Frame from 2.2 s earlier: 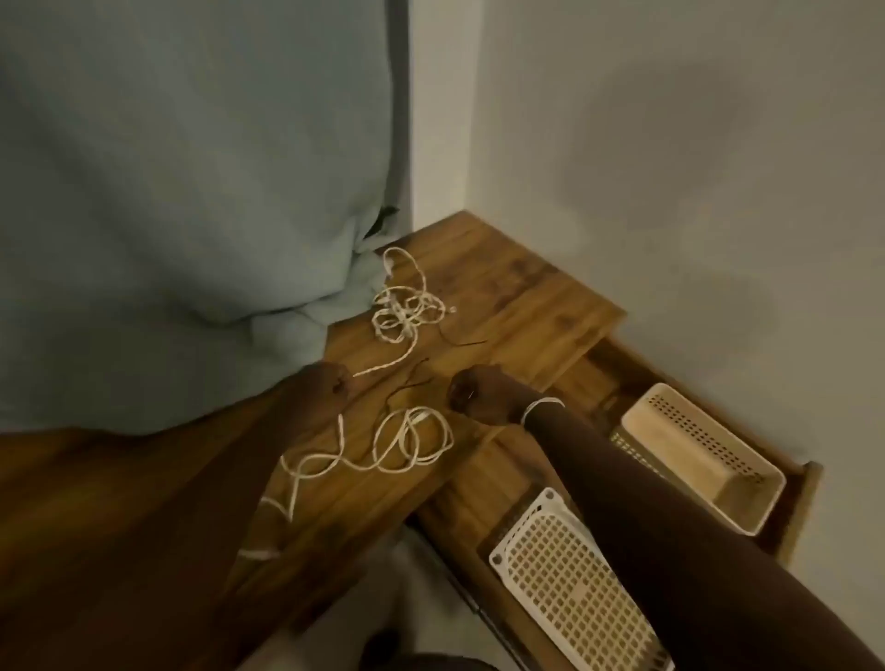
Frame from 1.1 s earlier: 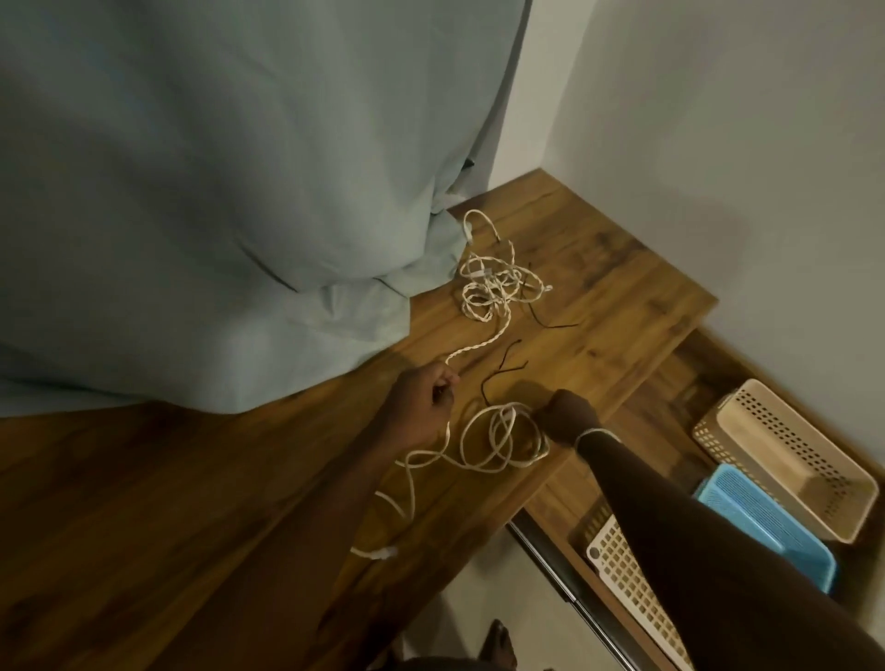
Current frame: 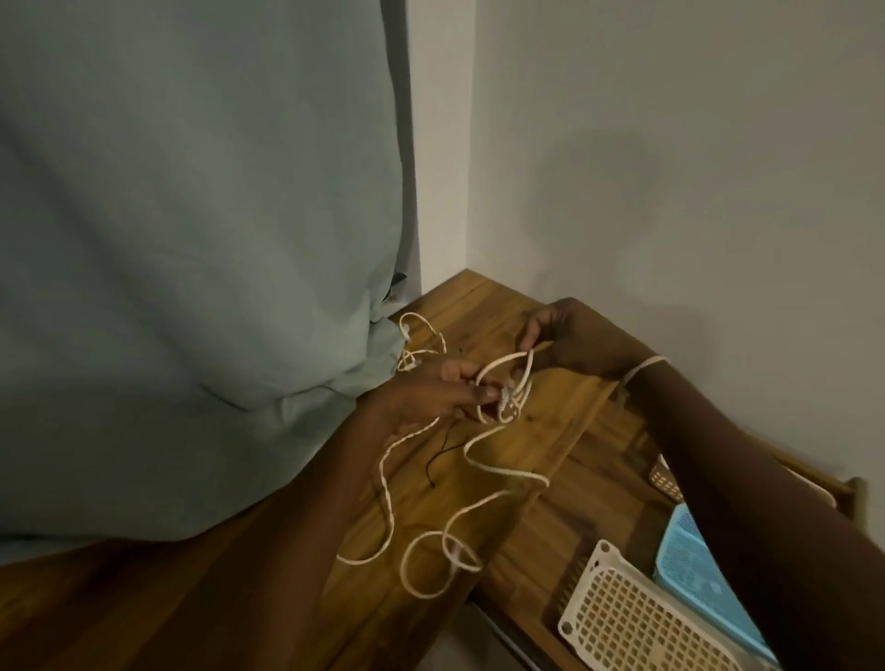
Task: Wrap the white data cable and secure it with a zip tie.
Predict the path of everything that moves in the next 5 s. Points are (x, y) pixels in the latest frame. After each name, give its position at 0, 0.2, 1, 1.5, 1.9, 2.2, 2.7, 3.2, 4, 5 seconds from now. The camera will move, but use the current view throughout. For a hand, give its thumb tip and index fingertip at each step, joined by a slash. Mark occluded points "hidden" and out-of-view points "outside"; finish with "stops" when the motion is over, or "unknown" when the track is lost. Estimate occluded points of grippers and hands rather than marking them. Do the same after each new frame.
white data cable: (501, 404) (532, 380) (523, 379) (527, 363) (547, 306) (492, 318) (532, 276) (527, 295) (481, 302) (481, 269)
left hand: (494, 392)/(506, 387) (511, 352)/(524, 357) (433, 285)/(448, 285) (465, 302)/(482, 304) (540, 323)/(558, 320) (519, 195)/(509, 132) (506, 272)/(511, 298) (527, 344)/(506, 372) (488, 277)/(478, 300) (495, 275)/(481, 307)
right hand: (522, 365)/(524, 354) (545, 346)/(548, 333) (576, 370)/(567, 364) (526, 315)/(513, 319) (526, 269)/(519, 288) (456, 360)/(456, 361) (519, 272)/(525, 257) (555, 257)/(552, 245) (515, 352)/(488, 350) (514, 300)/(505, 313)

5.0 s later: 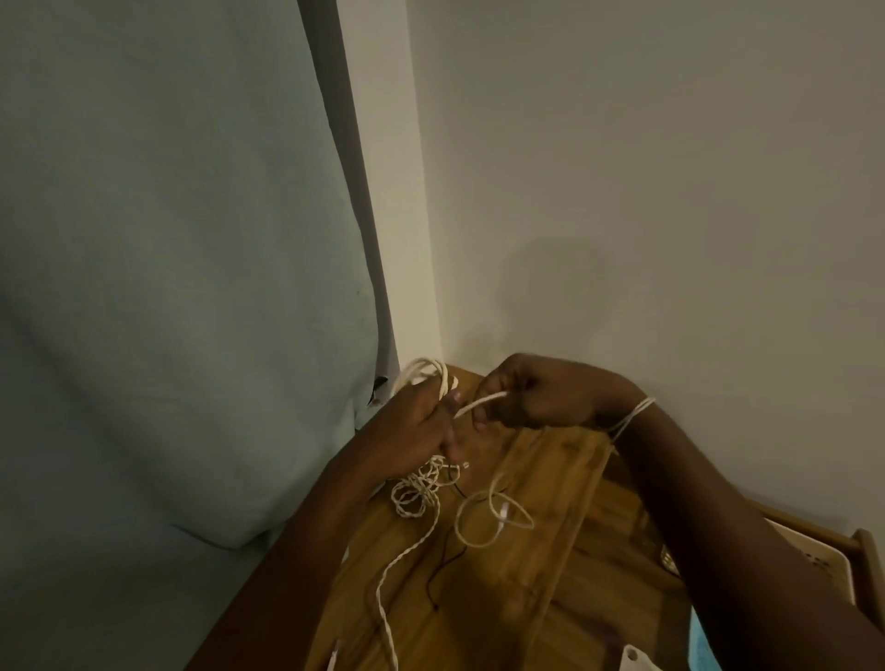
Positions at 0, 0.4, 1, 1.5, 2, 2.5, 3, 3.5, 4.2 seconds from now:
white data cable: (445, 390) (453, 384) (454, 386) (435, 360) (439, 384) (453, 386) (413, 359) (400, 357) (466, 429)
left hand: (460, 390)/(452, 421) (429, 341)/(475, 342) (468, 390)/(472, 397) (452, 333)/(462, 303) (452, 375)/(466, 377) (435, 352)/(488, 356) (415, 340)/(445, 343) (412, 334)/(433, 345) (428, 362)/(507, 401)
right hand: (480, 411)/(474, 424) (467, 366)/(461, 380) (488, 387)/(483, 394) (443, 430)/(457, 454) (473, 383)/(471, 379) (453, 397)/(439, 394) (435, 417)/(422, 408) (436, 416)/(428, 414) (429, 433)/(420, 390)

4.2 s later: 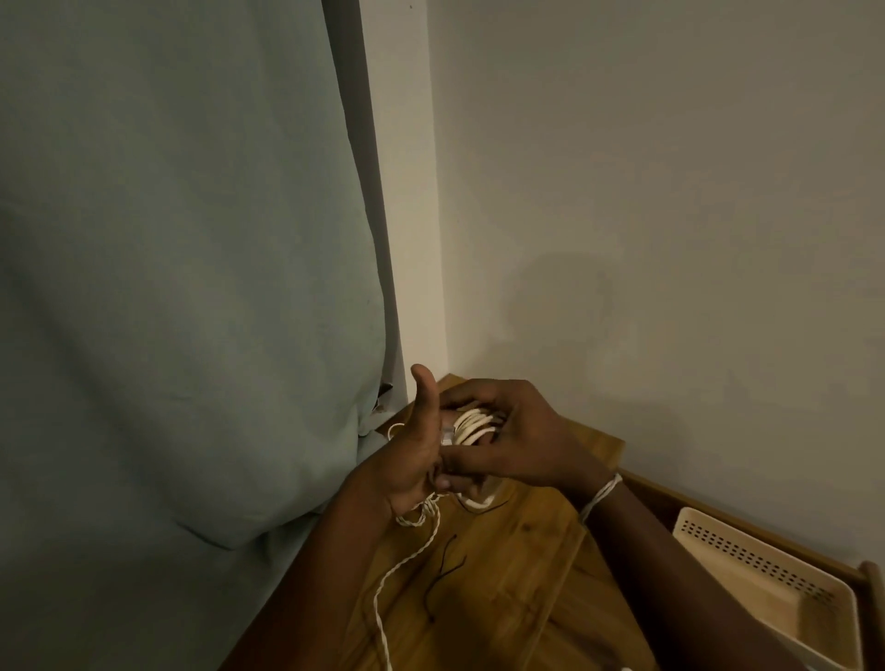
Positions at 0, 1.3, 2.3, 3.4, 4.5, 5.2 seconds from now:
white data cable: (474, 440) (381, 500) (370, 497) (356, 546) (354, 542) (382, 500)
black zip tie: (434, 581) (434, 581) (434, 581) (481, 612) hidden (418, 587)
left hand: (441, 373)/(514, 414) (344, 419)/(383, 437) (353, 453)/(378, 480) (322, 497)/(332, 545) (325, 495)/(344, 530) (357, 472)/(368, 481)
right hand: (437, 443)/(430, 400) (379, 434)/(374, 460) (409, 409)/(399, 417) (457, 575)/(456, 577) (477, 605)/(474, 607) (391, 513)/(401, 517)

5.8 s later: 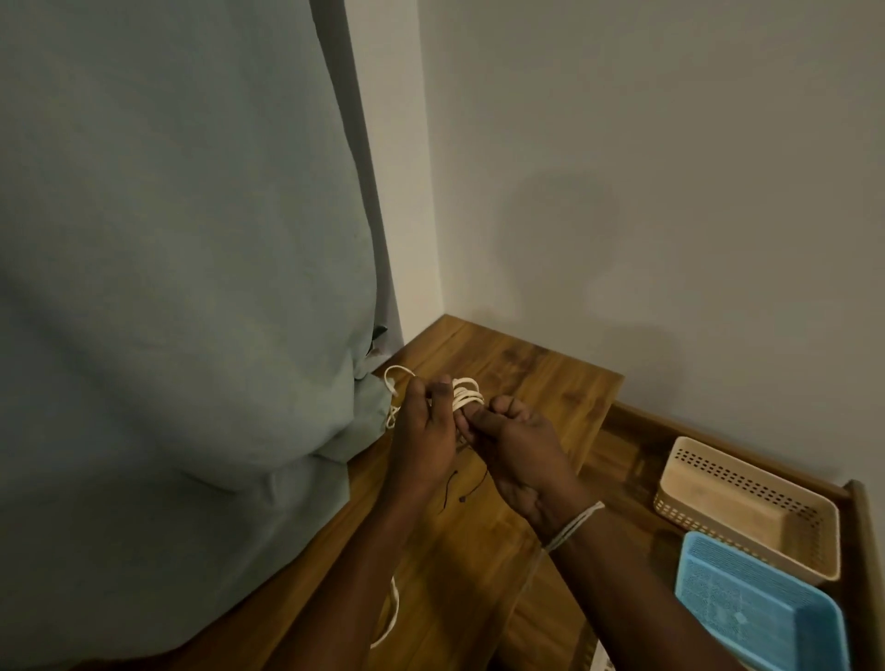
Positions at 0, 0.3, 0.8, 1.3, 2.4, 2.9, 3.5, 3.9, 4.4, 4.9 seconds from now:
white data cable: (465, 398) (472, 401) (468, 402) (466, 395) (478, 391) (476, 406) (483, 401) (482, 402) (480, 406) (477, 427)
black zip tie: (480, 479) (485, 473) (481, 471) (495, 472) (504, 461) (488, 407) (490, 402) (489, 402) (488, 409) (499, 405)
left hand: (440, 376)/(448, 385) (446, 385)/(457, 390) (442, 393)/(450, 390) (437, 372)/(453, 364) (451, 368)/(463, 371) (466, 373)/(475, 377) (476, 368)/(483, 365) (478, 368)/(482, 368) (478, 371)/(484, 372) (494, 377)/(496, 375)
right hand: (464, 414)/(485, 413) (468, 421)/(510, 402) (469, 419)/(510, 413) (474, 415)/(505, 417) (479, 408)/(492, 411) (504, 373)/(501, 360) (490, 367)/(479, 365) (494, 371)/(484, 363) (491, 377)/(485, 373) (501, 369)/(491, 369)

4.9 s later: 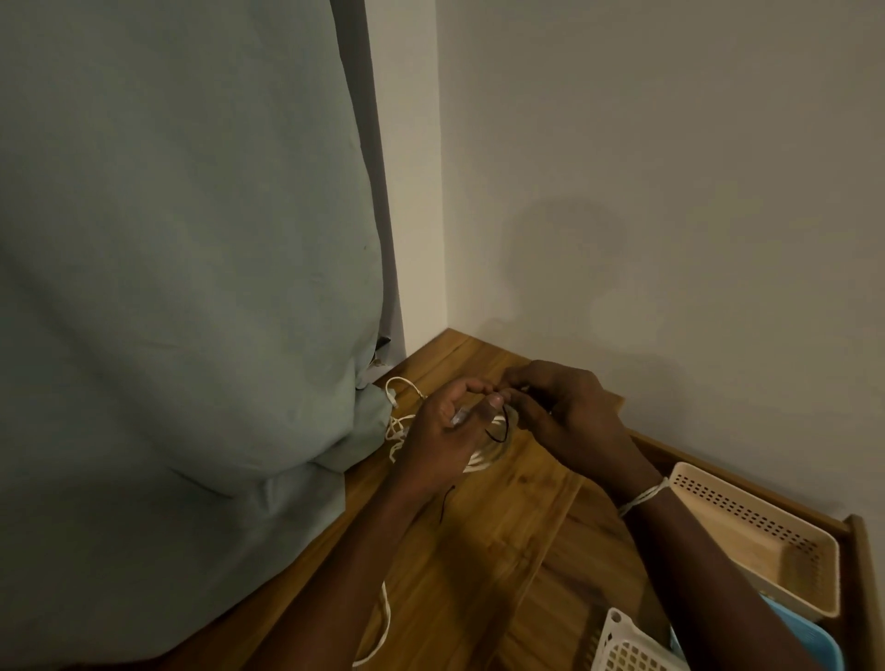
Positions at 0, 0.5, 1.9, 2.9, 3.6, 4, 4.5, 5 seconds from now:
white data cable: (480, 443) (484, 461) (490, 454) (491, 479) (495, 477) (497, 472) (496, 470) (506, 466)
black zip tie: (503, 422) (507, 396) (502, 391) (493, 425) (500, 419) (505, 414) (498, 411) (511, 408)
left hand: (499, 394)/(501, 392) (488, 413)/(497, 409) (498, 412)/(497, 411) (484, 436)/(497, 415) (488, 425)/(503, 409) (495, 416)/(510, 397) (490, 418)/(507, 400) (504, 411)/(518, 396)
right hand: (506, 387)/(496, 386) (547, 352)/(529, 364) (536, 330)/(517, 343) (520, 410)/(505, 397) (518, 433)/(502, 421) (521, 429)/(517, 416) (512, 426)/(502, 413) (516, 418)/(516, 391)

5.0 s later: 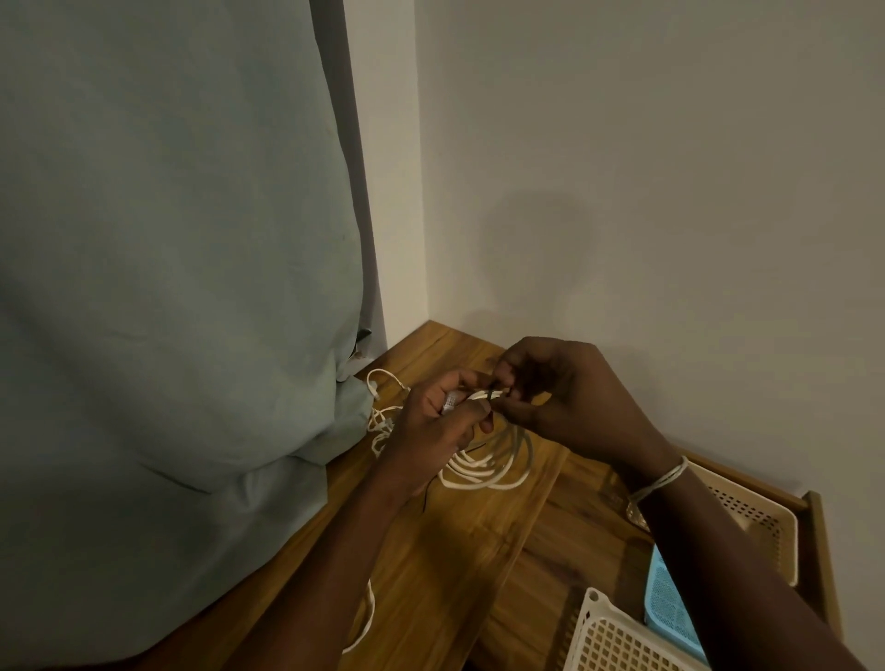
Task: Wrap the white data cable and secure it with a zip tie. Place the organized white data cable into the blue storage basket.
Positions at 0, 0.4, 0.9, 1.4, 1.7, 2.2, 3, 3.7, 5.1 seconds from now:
white data cable: (487, 450) (492, 440) (498, 432) (503, 437) (535, 454) (585, 453) (704, 662) outside outside
black zip tie: (491, 393) (496, 388) (498, 380) (502, 384) (530, 397) (566, 409) (690, 645) outside hidden
left hand: (485, 397)/(498, 381) (490, 388)/(501, 376) (487, 386)/(496, 375) (492, 391)/(496, 383) (524, 396)/(525, 393) (555, 419)/(564, 399) outside/(679, 645) outside/(688, 662) (634, 581)/(619, 586)
right hand: (496, 403)/(496, 376) (507, 386)/(494, 368) (505, 388)/(505, 378) (511, 395)/(511, 385) (531, 409)/(529, 386) (582, 438)/(569, 389) (707, 658)/(709, 653) outside (660, 575)/(679, 586)

